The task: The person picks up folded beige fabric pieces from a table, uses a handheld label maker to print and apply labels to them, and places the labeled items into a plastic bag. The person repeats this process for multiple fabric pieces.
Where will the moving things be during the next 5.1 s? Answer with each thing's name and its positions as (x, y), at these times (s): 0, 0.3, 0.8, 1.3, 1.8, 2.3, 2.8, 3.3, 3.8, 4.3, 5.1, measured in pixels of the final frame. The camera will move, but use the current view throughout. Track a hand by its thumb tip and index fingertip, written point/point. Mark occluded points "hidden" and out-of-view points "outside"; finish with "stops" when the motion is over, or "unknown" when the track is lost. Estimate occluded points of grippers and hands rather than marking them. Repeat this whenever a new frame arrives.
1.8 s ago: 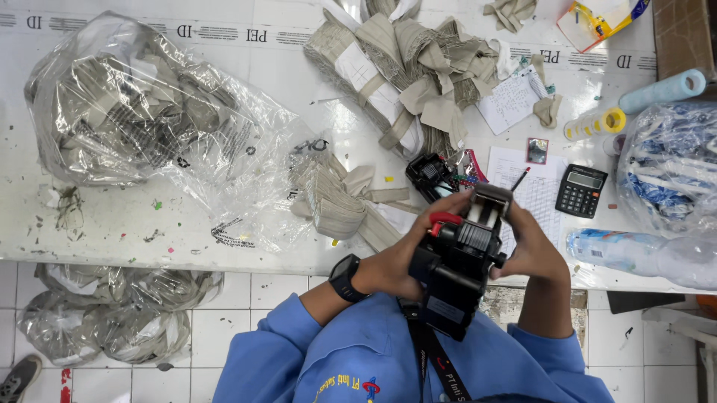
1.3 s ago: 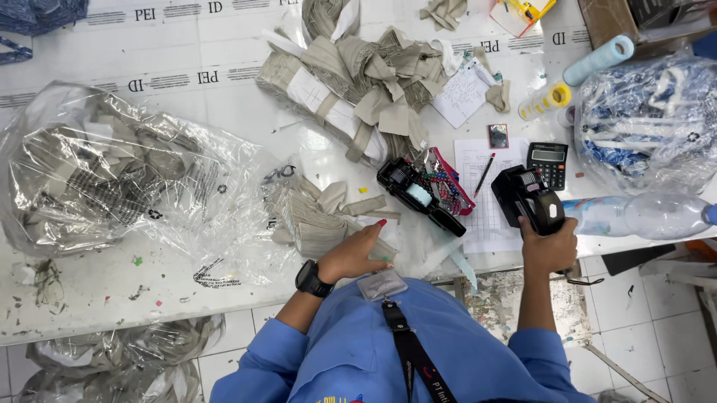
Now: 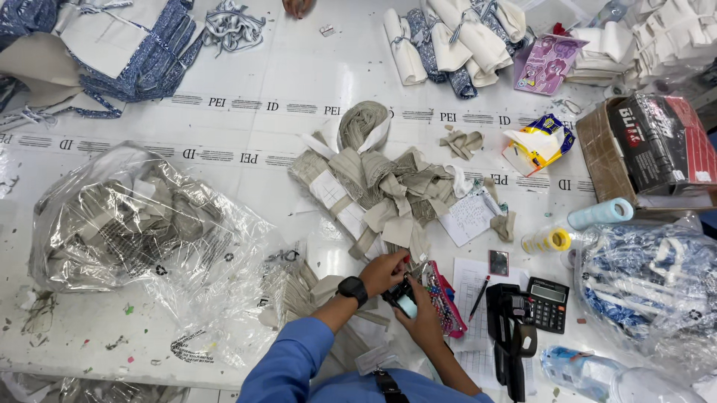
tied bundle of beige fabric pieces: (319, 300) (319, 300) (319, 300) (325, 311) (329, 313) (326, 313) (360, 316) (431, 295) (511, 229) (493, 234) (494, 238)
left hand: (404, 275)/(408, 266) (399, 274)/(396, 270) (392, 277)/(392, 256) (308, 307)/(268, 290) outside/(324, 373) (279, 330)/(273, 330) (341, 301)/(320, 273) (368, 255)/(366, 228) (304, 282)/(290, 264) (248, 318)/(243, 314) (265, 341)/(252, 346)
right hand: (396, 309)/(409, 278) (395, 311)/(405, 279) (395, 316)/(406, 284) (346, 324)/(347, 303) (308, 342)/(334, 313) (303, 356)/(320, 332) (343, 374)/(360, 304) (449, 308)/(444, 293) (498, 232)/(508, 221) (474, 254)/(493, 252) (251, 308)/(245, 280)

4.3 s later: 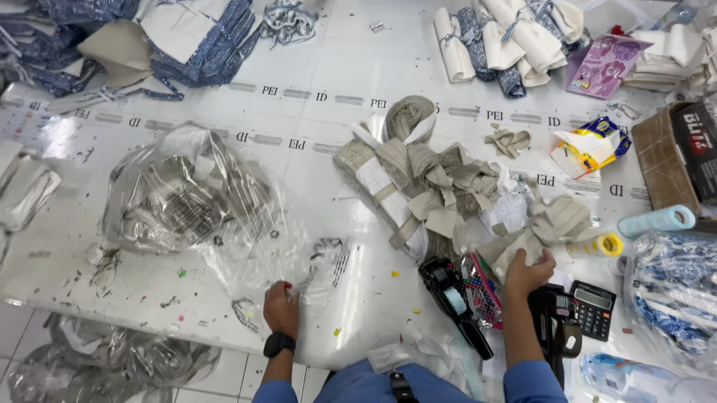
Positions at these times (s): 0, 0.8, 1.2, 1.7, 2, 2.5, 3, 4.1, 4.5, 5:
beige fabric stack with white paper: (381, 193) (381, 193) (381, 193) (377, 183) (348, 236) (353, 285) (356, 290) (373, 299) (375, 306) (374, 300)
left hand: (294, 293)/(290, 289) (318, 312)/(306, 314) (250, 267)/(238, 247) (241, 259)/(253, 249) (313, 250)/(300, 234) (318, 262)/(304, 249) (320, 262)/(312, 263) (402, 350)/(414, 312) (410, 360)/(432, 318) (412, 322)/(414, 305)
right hand: (524, 250)/(543, 250) (303, 280)/(299, 254) (353, 248)/(352, 253) (380, 206)/(400, 183) (351, 269)/(367, 248) (370, 322)/(380, 289) (367, 325)/(379, 292) (415, 359)/(433, 322) (426, 340)/(436, 312) (447, 330)/(476, 307)

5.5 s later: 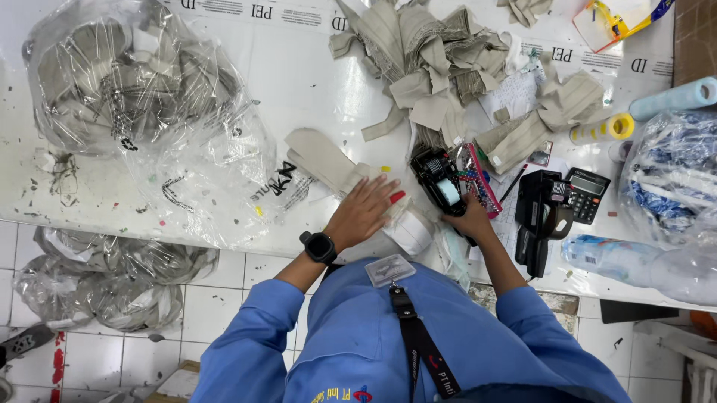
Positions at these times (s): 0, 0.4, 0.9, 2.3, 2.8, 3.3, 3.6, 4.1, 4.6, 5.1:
black label gun with blue roll: (441, 186) (449, 199) (431, 243) (433, 245) (438, 250) (428, 245) (430, 248) (435, 250) (424, 244) (437, 252)
beige fabric stack with white paper: (356, 188) (347, 182) (342, 179) (336, 174) stops
left hand: (394, 218)/(396, 197) (378, 204)/(378, 199) (380, 200)/(381, 197) (370, 193)/(372, 198) (367, 195)/(367, 198) (372, 197)/(371, 201) (371, 200)/(375, 201) (369, 198)/(369, 202) stops
right hand: (440, 216)/(461, 201) (449, 238)/(453, 228) (433, 268)/(434, 253) (438, 270)/(437, 253) (455, 278)/(451, 253) (435, 270)/(438, 249) (433, 270)/(436, 249) (449, 279)/(454, 262) (435, 272)/(437, 253) (435, 273)/(441, 259)

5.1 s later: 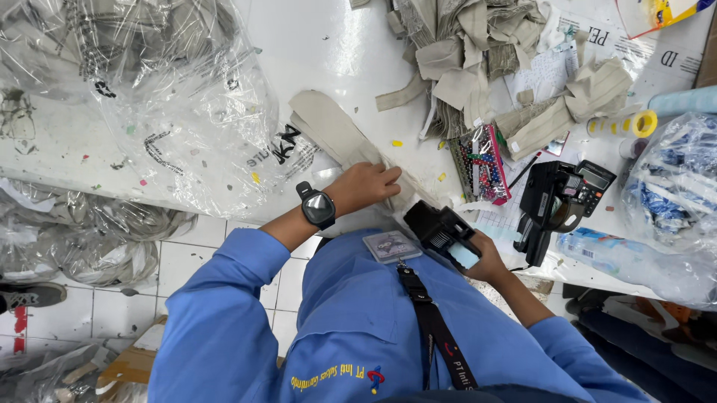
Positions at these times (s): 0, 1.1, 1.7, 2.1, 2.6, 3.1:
right hand: (446, 259)/(454, 245) (439, 258)/(441, 239) (458, 267)/(459, 245) (449, 257)/(451, 237) (440, 255)/(443, 237) (454, 262)/(457, 241)

